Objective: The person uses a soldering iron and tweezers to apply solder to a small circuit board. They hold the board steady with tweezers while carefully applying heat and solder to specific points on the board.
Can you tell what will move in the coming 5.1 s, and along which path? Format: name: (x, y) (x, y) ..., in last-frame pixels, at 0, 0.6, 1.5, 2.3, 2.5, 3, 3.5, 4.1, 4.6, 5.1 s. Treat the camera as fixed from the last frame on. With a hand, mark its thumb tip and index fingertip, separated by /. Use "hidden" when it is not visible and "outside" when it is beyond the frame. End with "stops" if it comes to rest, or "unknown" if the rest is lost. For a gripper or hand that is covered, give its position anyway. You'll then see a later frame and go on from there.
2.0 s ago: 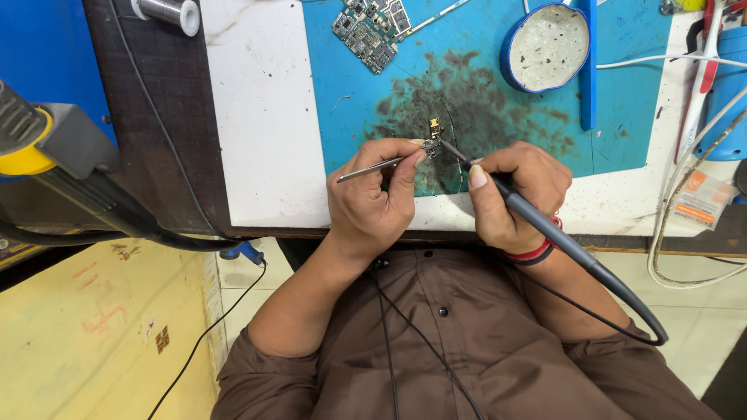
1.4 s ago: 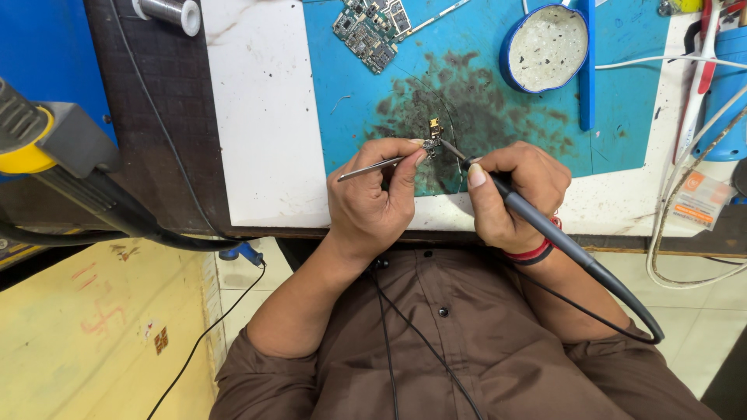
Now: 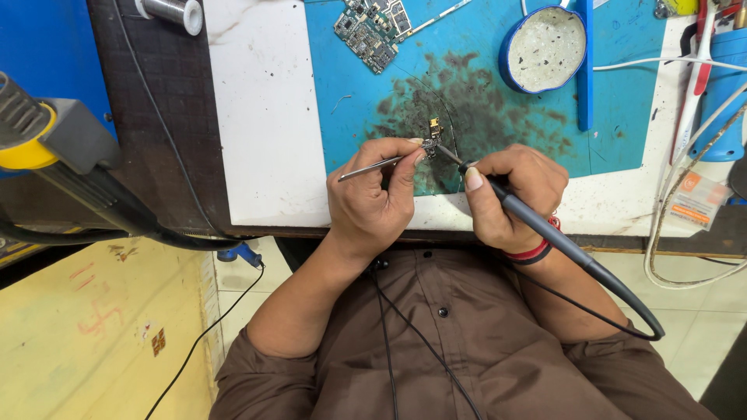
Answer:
grey soldering iron: (530, 217) (529, 217) (512, 213) (473, 198) (478, 194) (514, 182) (538, 201) stops
metal tweezers: (383, 165) (384, 163) (371, 163) (366, 163) (369, 157) (362, 152) (374, 152) stops
left hand: (420, 152)/(411, 145) (420, 151)/(411, 145) (413, 150)/(403, 144) (412, 152)/(401, 139) (408, 149)/(398, 135) (405, 143)/(394, 132) (413, 141)/(405, 131) stops
right hand: (471, 169)/(482, 173) (472, 169)/(481, 173) (467, 155)/(477, 141) (442, 156)/(449, 127) (441, 152)/(448, 120) (473, 139)/(492, 120) (478, 153)/(486, 150) stops

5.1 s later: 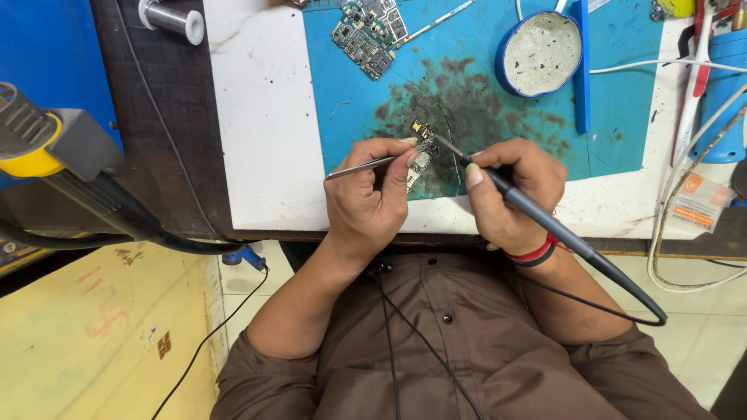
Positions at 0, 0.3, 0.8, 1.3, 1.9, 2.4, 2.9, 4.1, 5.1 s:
grey soldering iron: (533, 210) (528, 216) (531, 215) (521, 219) (521, 219) (520, 218) (524, 218) (490, 220) (517, 222)
metal tweezers: (373, 163) (366, 163) (372, 163) (371, 164) (372, 164) (372, 164) (373, 162) (328, 161) (357, 153)
small narrow circuit board: (420, 157) (419, 158) (419, 157) (419, 157) (419, 157) (419, 157) (419, 159) (413, 169) (429, 173)
left hand: (412, 153)/(404, 144) (407, 152)/(398, 143) (410, 153)/(401, 144) (409, 152)/(401, 144) (410, 153)/(404, 145) (409, 153)/(403, 144) (409, 152)/(402, 144) (357, 154)/(345, 140) (393, 145)/(384, 138)
right hand: (474, 164)/(483, 160) (473, 168)/(486, 156) (472, 168)/(488, 162) (461, 174)/(475, 169) (461, 174)/(474, 171) (461, 174)/(474, 169) (467, 170)/(480, 166) (439, 172)/(461, 141) (457, 175)/(467, 176)

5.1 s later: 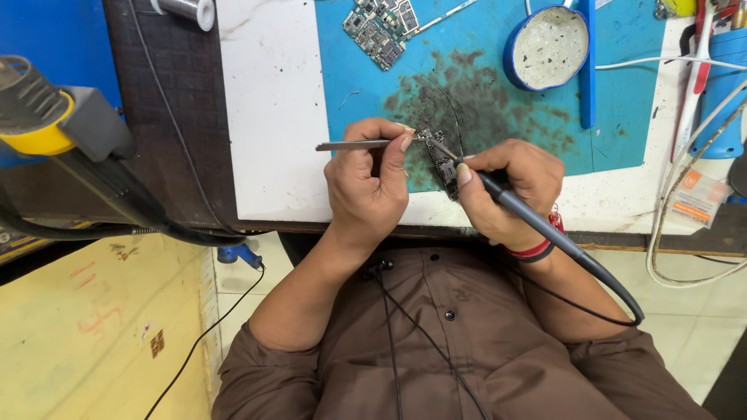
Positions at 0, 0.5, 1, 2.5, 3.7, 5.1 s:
grey soldering iron: (526, 213) (521, 214) (521, 213) (523, 205) (523, 202) (538, 195)

